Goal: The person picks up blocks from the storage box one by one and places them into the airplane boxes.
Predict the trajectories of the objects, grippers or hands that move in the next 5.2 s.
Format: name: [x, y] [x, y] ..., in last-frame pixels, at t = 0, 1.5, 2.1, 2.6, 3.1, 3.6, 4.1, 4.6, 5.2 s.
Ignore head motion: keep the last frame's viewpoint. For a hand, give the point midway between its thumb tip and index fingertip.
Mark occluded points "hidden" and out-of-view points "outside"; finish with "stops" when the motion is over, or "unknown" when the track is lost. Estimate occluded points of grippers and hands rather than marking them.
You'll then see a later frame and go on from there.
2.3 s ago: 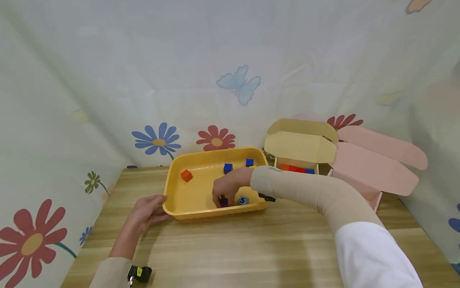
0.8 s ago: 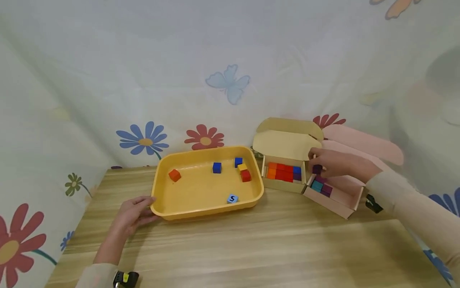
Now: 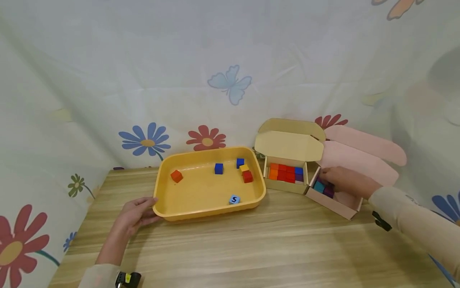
right hand: [318, 185] [302, 175] [245, 168] [229, 160] [233, 161] [233, 161] [232, 164] [223, 158] [233, 162]

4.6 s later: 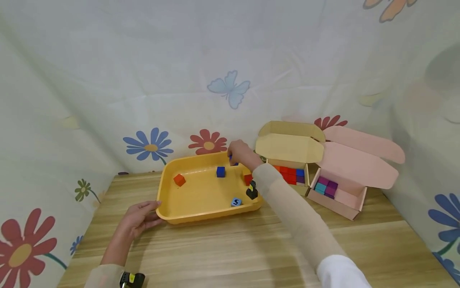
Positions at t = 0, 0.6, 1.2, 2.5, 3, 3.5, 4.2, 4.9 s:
blue cube: [233, 161] [243, 162] [272, 163] [340, 193] stops
right hand: [225, 161] [235, 165] [263, 165] [335, 190] [331, 193] unknown

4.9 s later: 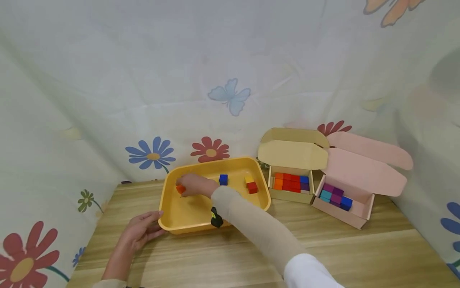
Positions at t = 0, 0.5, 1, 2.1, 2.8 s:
orange cube: [180, 189] [180, 191] [184, 193] hidden [263, 163]
right hand: [177, 190] [177, 192] [180, 193] [180, 189] [249, 166]

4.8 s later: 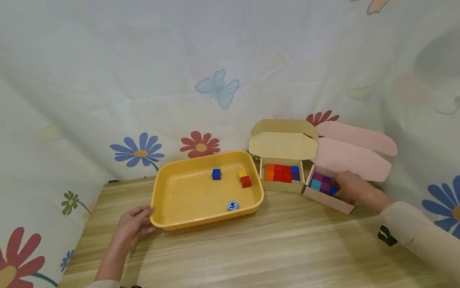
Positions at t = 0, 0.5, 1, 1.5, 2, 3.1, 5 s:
blue cube: [216, 174] [216, 174] [216, 174] [216, 174] [217, 178] [219, 171] [335, 184]
right hand: [327, 190] [309, 175] [248, 169] [209, 171] [208, 172] [213, 169] [325, 188]

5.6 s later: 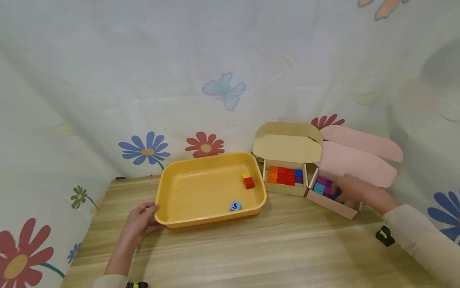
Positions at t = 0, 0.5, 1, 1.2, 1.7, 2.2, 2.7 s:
right hand: [328, 199] [327, 198] [328, 198] [326, 195] [292, 172] [239, 167] [236, 173]

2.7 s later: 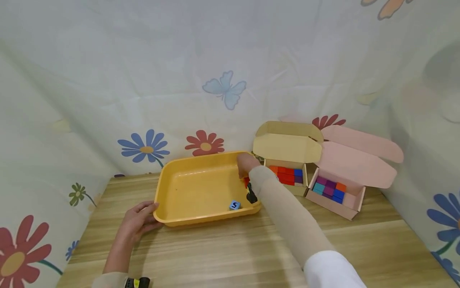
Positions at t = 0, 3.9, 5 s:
right hand: [236, 173] [316, 177] [227, 207]

